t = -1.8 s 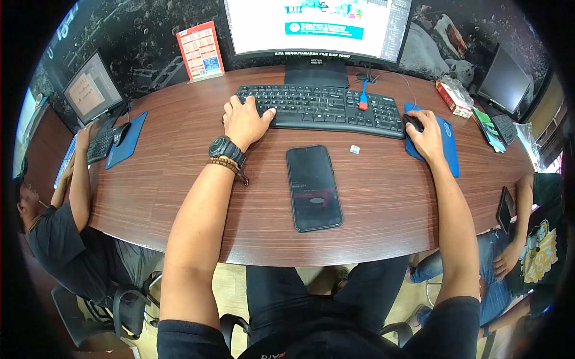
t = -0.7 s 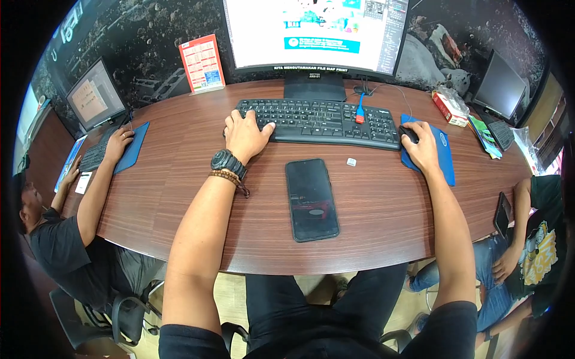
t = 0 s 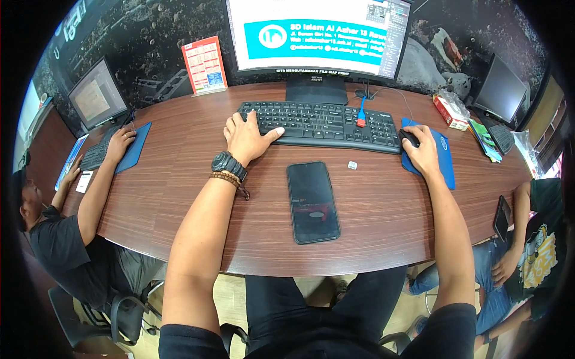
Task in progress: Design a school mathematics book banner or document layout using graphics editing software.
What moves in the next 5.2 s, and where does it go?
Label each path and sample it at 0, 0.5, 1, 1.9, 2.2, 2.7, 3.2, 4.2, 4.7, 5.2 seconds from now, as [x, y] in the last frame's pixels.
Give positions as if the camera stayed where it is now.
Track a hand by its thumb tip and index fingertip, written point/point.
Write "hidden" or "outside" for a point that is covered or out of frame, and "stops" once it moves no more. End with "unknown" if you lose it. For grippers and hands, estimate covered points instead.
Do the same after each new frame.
right hand: [407, 140]/[407, 130] [406, 140]/[406, 128] [407, 141]/[407, 130] [360, 145]/[355, 139] [361, 141]/[360, 133] [360, 142]/[357, 131] [405, 138]/[406, 129] stops

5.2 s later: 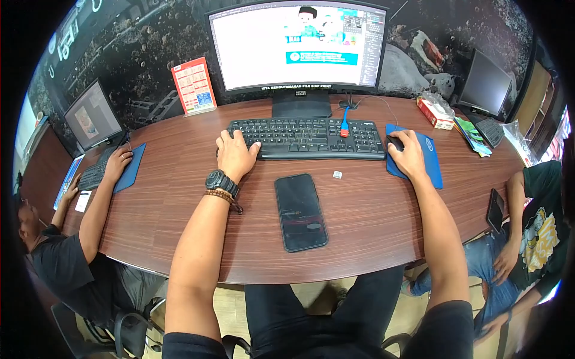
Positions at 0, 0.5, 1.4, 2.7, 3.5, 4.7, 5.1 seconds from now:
left hand: [257, 145]/[238, 138] [264, 147]/[238, 134] [268, 149]/[237, 133] [267, 149]/[232, 139] [256, 145]/[235, 144] [255, 143]/[249, 133] [263, 140]/[240, 128]

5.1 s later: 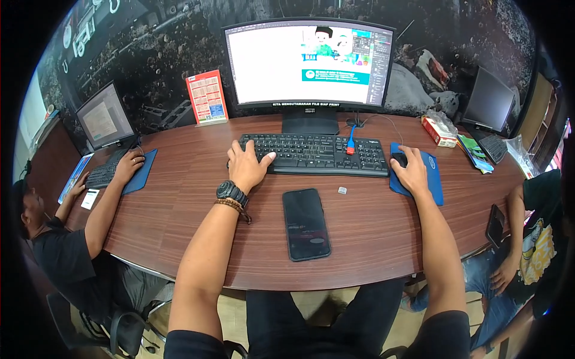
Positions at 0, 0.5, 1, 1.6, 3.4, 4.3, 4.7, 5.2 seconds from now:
left hand: [272, 154]/[251, 141] [271, 146]/[245, 137] [271, 155]/[250, 145] [268, 159]/[247, 158] [274, 157]/[253, 152] [279, 165]/[265, 151] stops

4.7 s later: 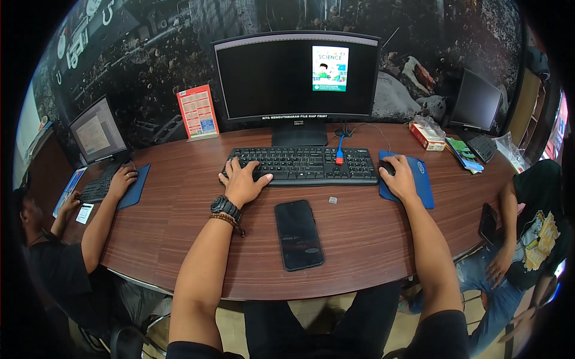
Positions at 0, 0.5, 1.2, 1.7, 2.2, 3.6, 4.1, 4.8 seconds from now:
left hand: [270, 178]/[256, 165] [270, 178]/[257, 165] [271, 178]/[257, 165] [272, 177]/[257, 164] [269, 173]/[244, 162] [270, 171]/[243, 157] [267, 165]/[245, 159] [270, 175]/[243, 155]

